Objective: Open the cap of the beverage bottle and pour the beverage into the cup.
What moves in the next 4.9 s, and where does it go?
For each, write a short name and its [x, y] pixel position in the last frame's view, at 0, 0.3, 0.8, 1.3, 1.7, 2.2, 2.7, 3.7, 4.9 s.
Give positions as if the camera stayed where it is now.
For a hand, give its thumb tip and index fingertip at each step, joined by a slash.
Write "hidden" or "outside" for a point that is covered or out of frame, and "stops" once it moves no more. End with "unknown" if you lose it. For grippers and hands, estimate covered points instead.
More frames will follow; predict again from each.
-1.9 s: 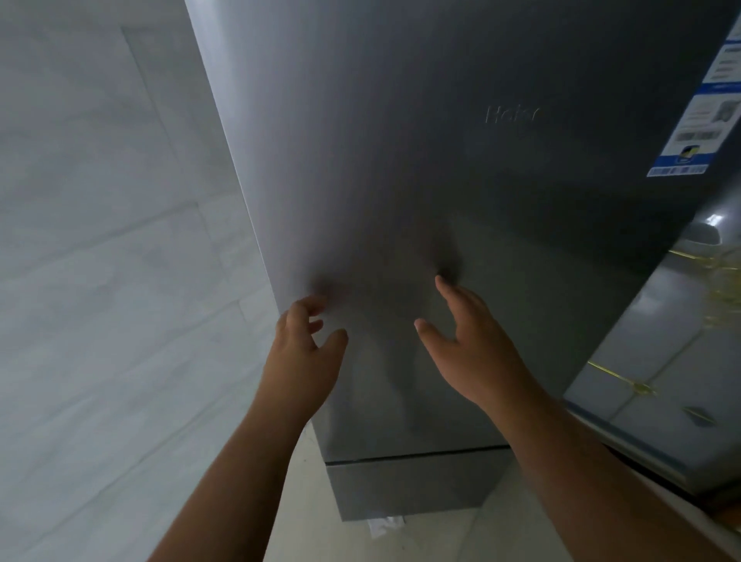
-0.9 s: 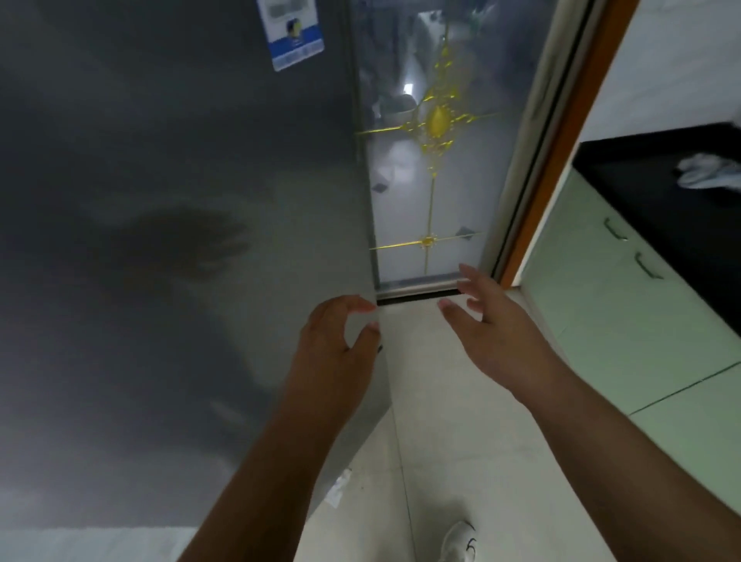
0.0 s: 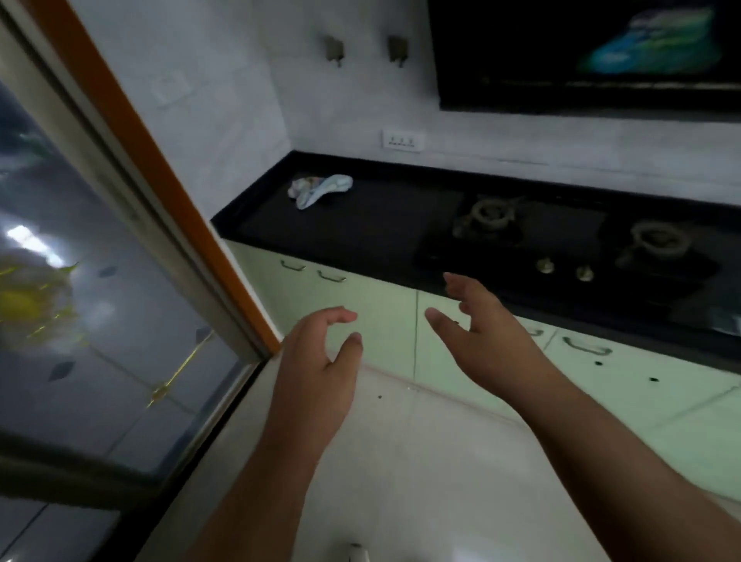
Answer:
left hand: [355, 331]/[360, 311] [424, 308]/[433, 289] [558, 401]/[579, 391] outside outside outside outside outside outside
right hand: [430, 305]/[448, 267] [516, 320]/[549, 289] [675, 491]/[735, 485] outside outside outside outside outside outside

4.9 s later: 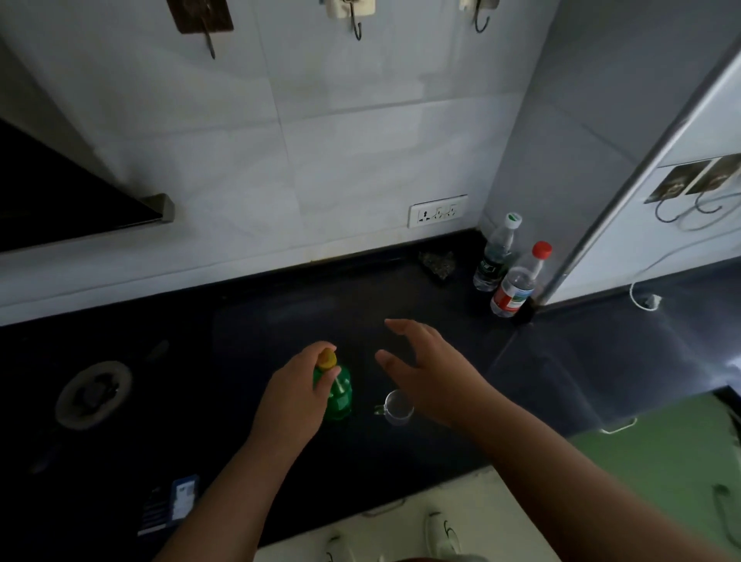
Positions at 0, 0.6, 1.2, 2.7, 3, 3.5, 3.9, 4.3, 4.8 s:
green plastic soda bottle: [335, 388] [391, 316] [396, 318] [333, 308] [340, 298] [334, 296] [316, 320] [311, 319] [319, 324]
yellow bottle cap: [326, 358] [382, 248] [408, 244] [393, 217] [388, 225] [380, 238] [373, 248] [364, 234] [367, 249]
left hand: [336, 366]/[334, 345] [399, 251]/[400, 229] [423, 246]/[422, 230] [378, 334]/[354, 265] [379, 321]/[350, 261] [367, 318]/[336, 263] [349, 351]/[335, 279] [347, 345]/[325, 275] [352, 351]/[327, 287]
right hand: [376, 350]/[385, 312] [382, 323]/[385, 261] [390, 319]/[392, 268] [365, 214]/[387, 240] [360, 193]/[387, 239] [360, 208]/[401, 238] [362, 258]/[368, 247] [363, 247]/[344, 239] [362, 258]/[353, 232]

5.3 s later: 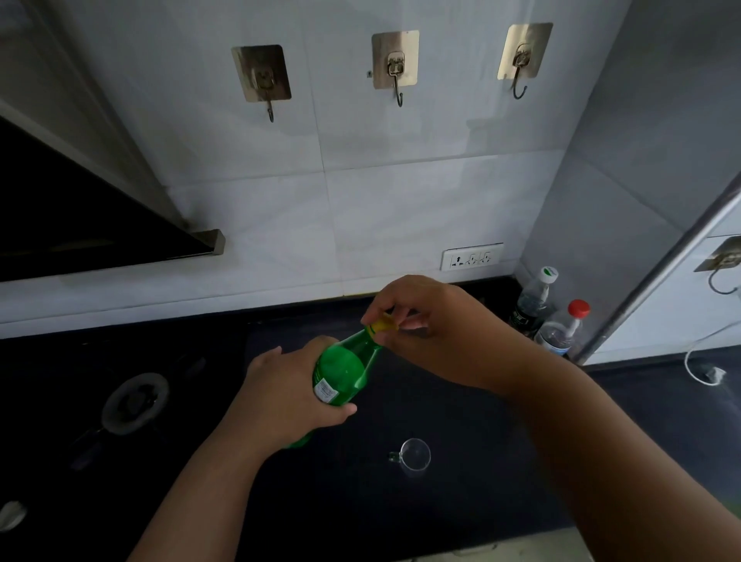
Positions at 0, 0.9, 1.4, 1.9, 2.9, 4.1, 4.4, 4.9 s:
green plastic soda bottle: [337, 378] [340, 377] [342, 380] [381, 381] [388, 404] stops
yellow bottle cap: [382, 326] [393, 325] [443, 387] [452, 420] [449, 428] stops
small clear glass cup with handle: [413, 455] [413, 455] [413, 455] [413, 455] [415, 454] [351, 420] [326, 385] [296, 351]
left hand: [360, 402]/[343, 339] [362, 399]/[344, 343] [369, 398]/[340, 359] [403, 398]/[376, 364] [380, 441]/[364, 397] [332, 443]/[335, 421] [310, 399]/[303, 398] [279, 370]/[273, 373]
right hand: [380, 333]/[366, 319] [392, 338]/[381, 321] [438, 402]/[440, 377] [451, 424]/[454, 391] [402, 472]/[414, 417] [337, 447]/[335, 380] [325, 419]/[326, 343] [371, 425]/[395, 373]

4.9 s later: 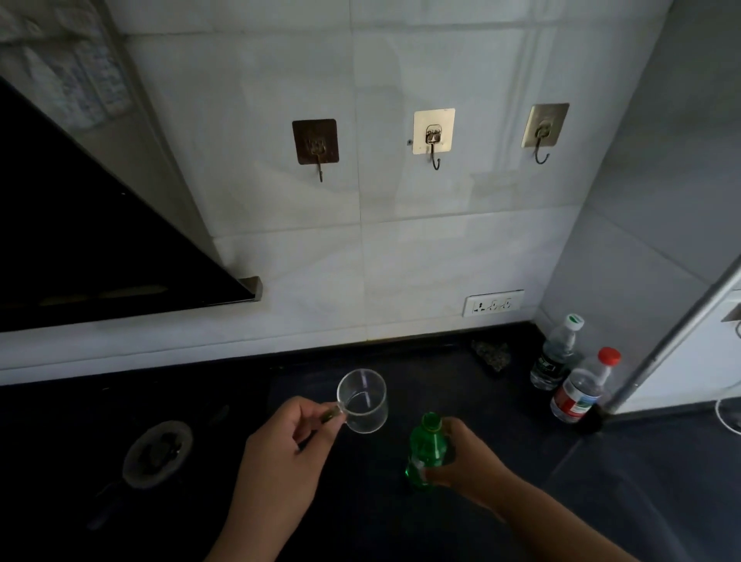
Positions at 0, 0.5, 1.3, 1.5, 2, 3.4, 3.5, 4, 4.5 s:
green plastic soda bottle: [426, 452] [425, 449] [449, 338] [452, 333] [455, 319] [461, 325] [462, 325] [453, 343] [440, 408]
small clear glass cup with handle: [362, 401] [364, 394] [376, 367] [376, 372] [373, 375] [372, 392] [371, 393] [374, 389] [376, 400]
left hand: [344, 420]/[339, 423] [346, 411]/[341, 415] [353, 381]/[345, 385] [353, 383]/[342, 387] [350, 384]/[341, 388] [352, 402]/[341, 403] [352, 402]/[342, 404] [353, 399]/[345, 401] [357, 413]/[350, 415]
right hand: [417, 478]/[434, 422] [413, 465]/[432, 424] [442, 368]/[445, 311] [452, 361]/[449, 305] [455, 339]/[440, 296] [460, 348]/[439, 305] [458, 350]/[439, 306] [448, 366]/[445, 316] [426, 424]/[449, 379]

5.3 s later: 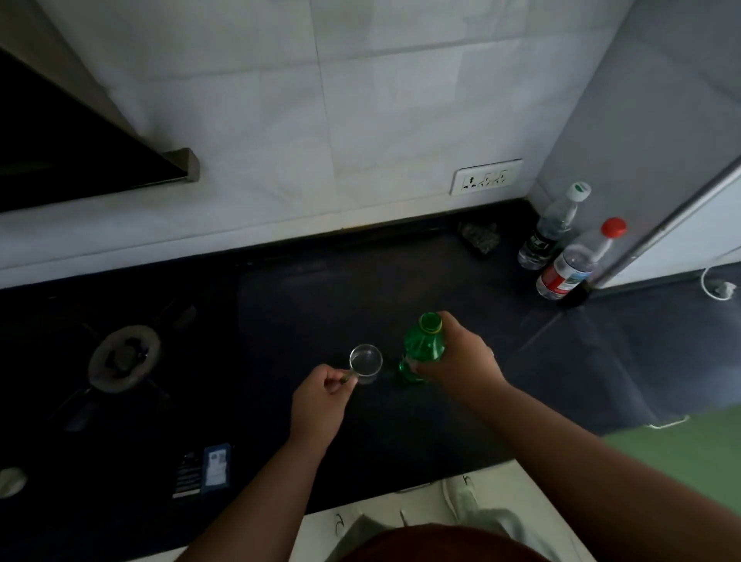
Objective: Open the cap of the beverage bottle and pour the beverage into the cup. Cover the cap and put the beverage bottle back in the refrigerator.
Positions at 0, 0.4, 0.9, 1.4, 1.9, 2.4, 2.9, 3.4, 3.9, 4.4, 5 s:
green plastic soda bottle: [421, 348] [424, 348] [423, 347] [426, 349] [425, 345] [429, 344] [462, 315] [494, 243] [551, 202] [556, 251] [433, 453]
yellow bottle cap: hidden hidden hidden hidden [466, 360] [470, 347] [506, 239] hidden hidden hidden hidden
small clear glass cup with handle: [365, 364] [372, 375] stops
left hand: [355, 379]/[346, 382] [363, 389]/[356, 391] [366, 395]/[360, 393] [407, 376]/[375, 308] [440, 349]/[425, 317] [452, 361]/[427, 321] [500, 337]/[479, 290] [580, 257]/[517, 165] [621, 230]/[644, 86] [665, 295]/[617, 119] [540, 507]/[496, 356]
right hand: [411, 362]/[425, 322] [413, 360]/[429, 325] [415, 366]/[426, 316] [457, 354]/[447, 316] [472, 369]/[454, 349] [466, 358]/[464, 341] [485, 267]/[491, 241] [594, 128]/[559, 73] [695, 65]/outside outside unknown

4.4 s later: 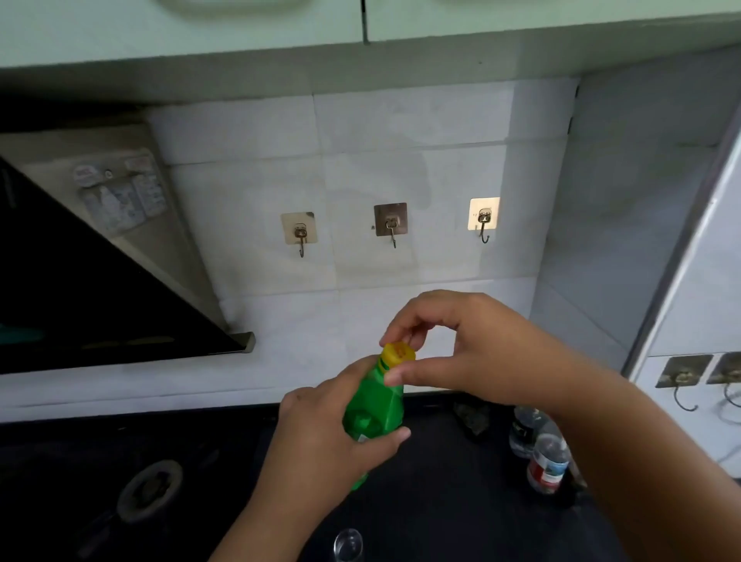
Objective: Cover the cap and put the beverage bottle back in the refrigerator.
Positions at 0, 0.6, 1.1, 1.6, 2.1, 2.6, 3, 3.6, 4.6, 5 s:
green plastic soda bottle: [373, 413] [282, 496] [259, 525] [235, 559] [227, 561] [240, 559] [258, 556] outside [294, 558] outside
yellow bottle cap: [397, 355] [310, 438] [254, 492] [234, 528] [218, 528] [249, 514] [265, 514] [287, 513] hidden hidden
left hand: [415, 440]/[388, 358] [323, 536]/[292, 437] outside/[271, 460] outside/[246, 487] outside/[235, 491] outside/[254, 492] outside/[269, 491] outside/[275, 491] outside/[300, 494] outside/[324, 485]
right hand: [387, 379]/[385, 347] [255, 421]/[313, 436] [248, 530]/[230, 478] [235, 558]/[201, 519] [181, 507]/[268, 504] [192, 529]/[285, 512] [244, 491]/[301, 499] [236, 507]/[295, 516] [320, 465]/[349, 498] [335, 479]/[356, 509]

